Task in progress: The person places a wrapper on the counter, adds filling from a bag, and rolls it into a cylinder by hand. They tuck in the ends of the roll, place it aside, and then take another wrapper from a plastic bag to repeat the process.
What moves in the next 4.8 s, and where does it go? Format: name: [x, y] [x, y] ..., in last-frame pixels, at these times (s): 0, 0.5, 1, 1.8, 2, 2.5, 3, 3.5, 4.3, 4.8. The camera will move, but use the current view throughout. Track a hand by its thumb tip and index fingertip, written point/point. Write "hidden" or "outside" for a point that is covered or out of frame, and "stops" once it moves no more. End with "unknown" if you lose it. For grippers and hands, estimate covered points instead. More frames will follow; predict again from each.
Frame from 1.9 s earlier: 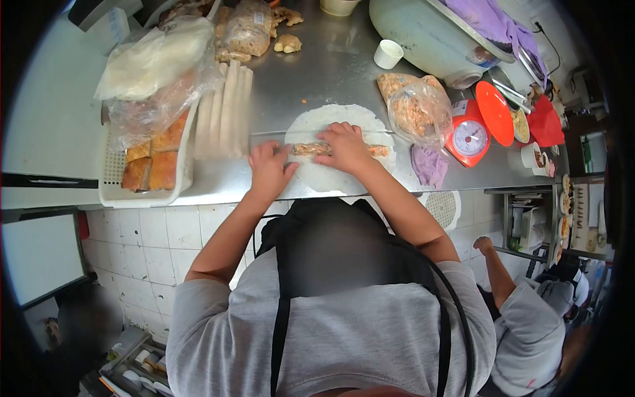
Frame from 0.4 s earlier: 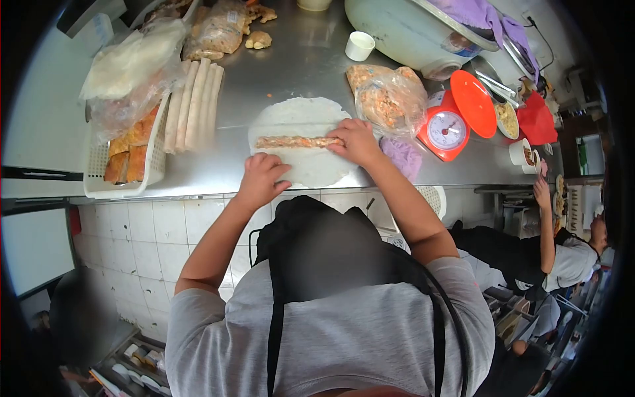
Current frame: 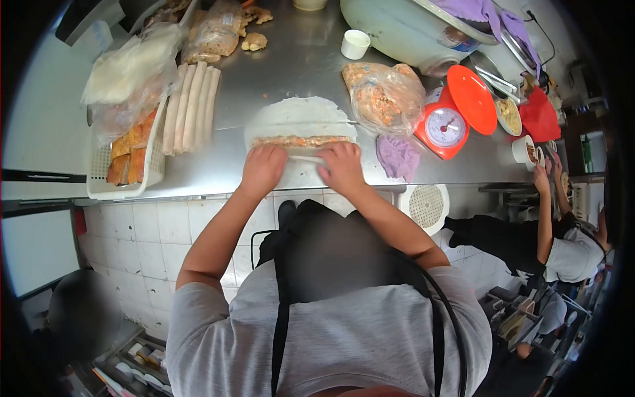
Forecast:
white spring roll wrapper with filling: [301, 139] [307, 127] [302, 131] [300, 132] [299, 133] [296, 133] [295, 133] [300, 135] [310, 139] [315, 139]
left hand: [284, 160]/[284, 155] [288, 126]/[279, 121] [287, 131]/[277, 125] [276, 126]/[267, 121] [271, 121]/[263, 119] [269, 117]/[263, 115] [274, 113]/[268, 107] [293, 117]/[285, 100] [314, 114]/[308, 98] [314, 112]/[308, 96]
right hand: [320, 167]/[318, 154] [338, 122]/[343, 117] [308, 145]/[307, 137] [283, 147]/[283, 137] [280, 149]/[279, 139] [260, 150]/[263, 139] [262, 151]/[264, 140] [262, 154]/[266, 143] [293, 154]/[294, 143] [321, 150]/[323, 138]

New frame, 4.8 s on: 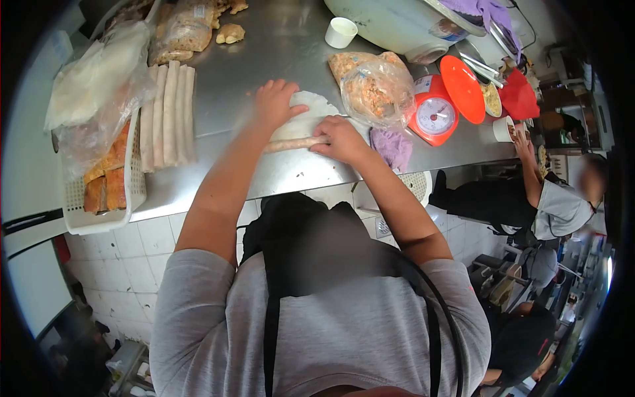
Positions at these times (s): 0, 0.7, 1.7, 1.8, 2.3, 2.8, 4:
white spring roll wrapper with filling: [308, 137] [307, 138] [293, 139] [293, 139] [290, 141] [288, 142] [295, 132]
left hand: [303, 107]/[296, 91] [303, 107]/[296, 91] [304, 108]/[295, 91] [303, 109]/[295, 92] [277, 106]/[284, 93] [259, 158]/[257, 147] [288, 145]/[289, 133]
right hand: [315, 148]/[317, 136] [330, 151]/[330, 136] [294, 155]/[298, 143] [285, 156]/[290, 144] [276, 158]/[274, 145] [317, 151]/[316, 140] [312, 141]/[310, 128]

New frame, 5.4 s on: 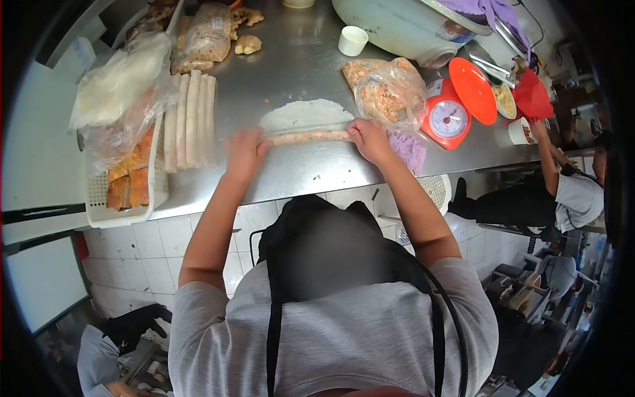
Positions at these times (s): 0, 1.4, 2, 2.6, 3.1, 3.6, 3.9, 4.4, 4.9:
white spring roll wrapper with filling: [308, 134] [303, 122] [306, 129] [301, 132] [307, 133] [310, 134] [311, 135] [310, 135] [296, 134]
left hand: [268, 143]/[265, 138] [283, 126]/[280, 119] [299, 137]/[298, 128] [287, 138]/[284, 126] [282, 140]/[277, 124] [321, 144]/[320, 133] [321, 144]/[321, 133] [319, 146]/[320, 132] [267, 141]/[261, 126]
right hand: [350, 134]/[351, 131] [327, 124]/[323, 115] [322, 140]/[320, 128] [309, 143]/[310, 132] [358, 52]/[359, 41] [353, 123]/[332, 124] [355, 125]/[333, 129] [365, 95]/[351, 91] [339, 70]/[327, 62]

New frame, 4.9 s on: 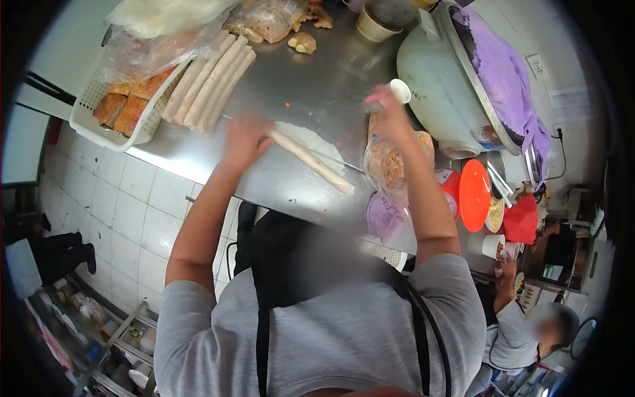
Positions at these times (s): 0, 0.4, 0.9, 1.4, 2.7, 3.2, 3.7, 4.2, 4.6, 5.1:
white spring roll wrapper with filling: [298, 151] [297, 150] [298, 151] [297, 152] [312, 159] [314, 148] [317, 145] [323, 139] [323, 139] [312, 176]
left hand: [268, 142]/[271, 125] [267, 142]/[270, 126] [269, 141]/[271, 125] [269, 142]/[265, 124] [289, 153]/[296, 142] [297, 141]/[298, 136] [305, 146]/[311, 136] [312, 144]/[320, 134] [318, 143]/[326, 134] [301, 177]/[310, 166]
right hand: [370, 115]/[364, 102] [332, 152]/[309, 143] [365, 148]/[349, 134] [349, 118]/[339, 104] [344, 177]/[342, 157] [328, 159]/[331, 149] [324, 157]/[328, 147] [329, 152]/[333, 140] [326, 148]/[330, 143] [317, 189]/[324, 180]

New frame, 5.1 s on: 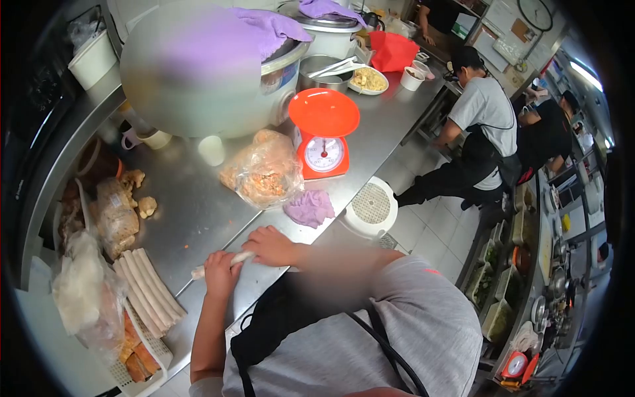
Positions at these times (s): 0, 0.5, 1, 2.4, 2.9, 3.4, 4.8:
white spring roll wrapper with filling: [243, 257] [218, 220] [214, 211] [223, 219] [225, 220] [214, 220] [220, 245]
left hand: [240, 266]/[234, 256] [229, 233]/[229, 224] [231, 201]/[230, 193] [236, 203]/[229, 200] [241, 203]/[237, 201] [144, 200]/[161, 201] [237, 226]/[230, 224]
right hand: [256, 258]/[250, 249] [217, 205]/[206, 183] [235, 198]/[214, 191] [244, 200]/[223, 206] [245, 204]/[226, 207] [258, 241]/[249, 230] [247, 229]/[221, 232]

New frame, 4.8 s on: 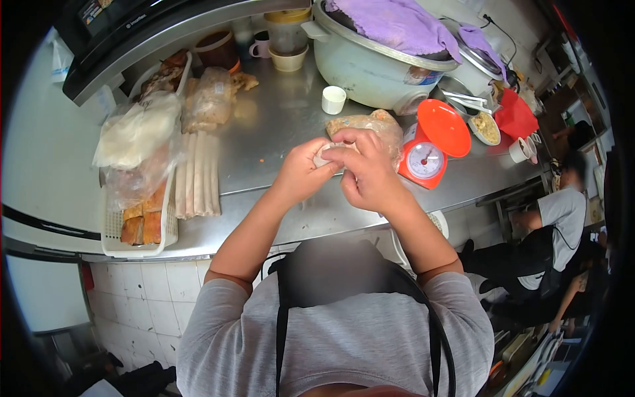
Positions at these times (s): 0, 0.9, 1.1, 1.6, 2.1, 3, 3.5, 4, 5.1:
white spring roll wrapper with filling: [317, 167] [322, 168] [319, 167] [311, 165] [312, 162] [312, 166] [314, 166] [315, 165] [272, 169]
left hand: [342, 162]/[336, 157] [349, 164]/[343, 161] [344, 166]/[341, 159] [332, 159]/[332, 157] [328, 158]/[325, 150] [335, 164]/[332, 158] [334, 162]/[333, 158] [337, 159]/[335, 154] [247, 173]/[278, 179]
right hand: [350, 169]/[331, 155] [358, 172]/[337, 157] [352, 172]/[331, 158] [347, 170]/[324, 147] [329, 153]/[330, 146] [320, 184]/[323, 158] [318, 194]/[322, 155] [319, 192]/[325, 153] [262, 159]/[260, 146]

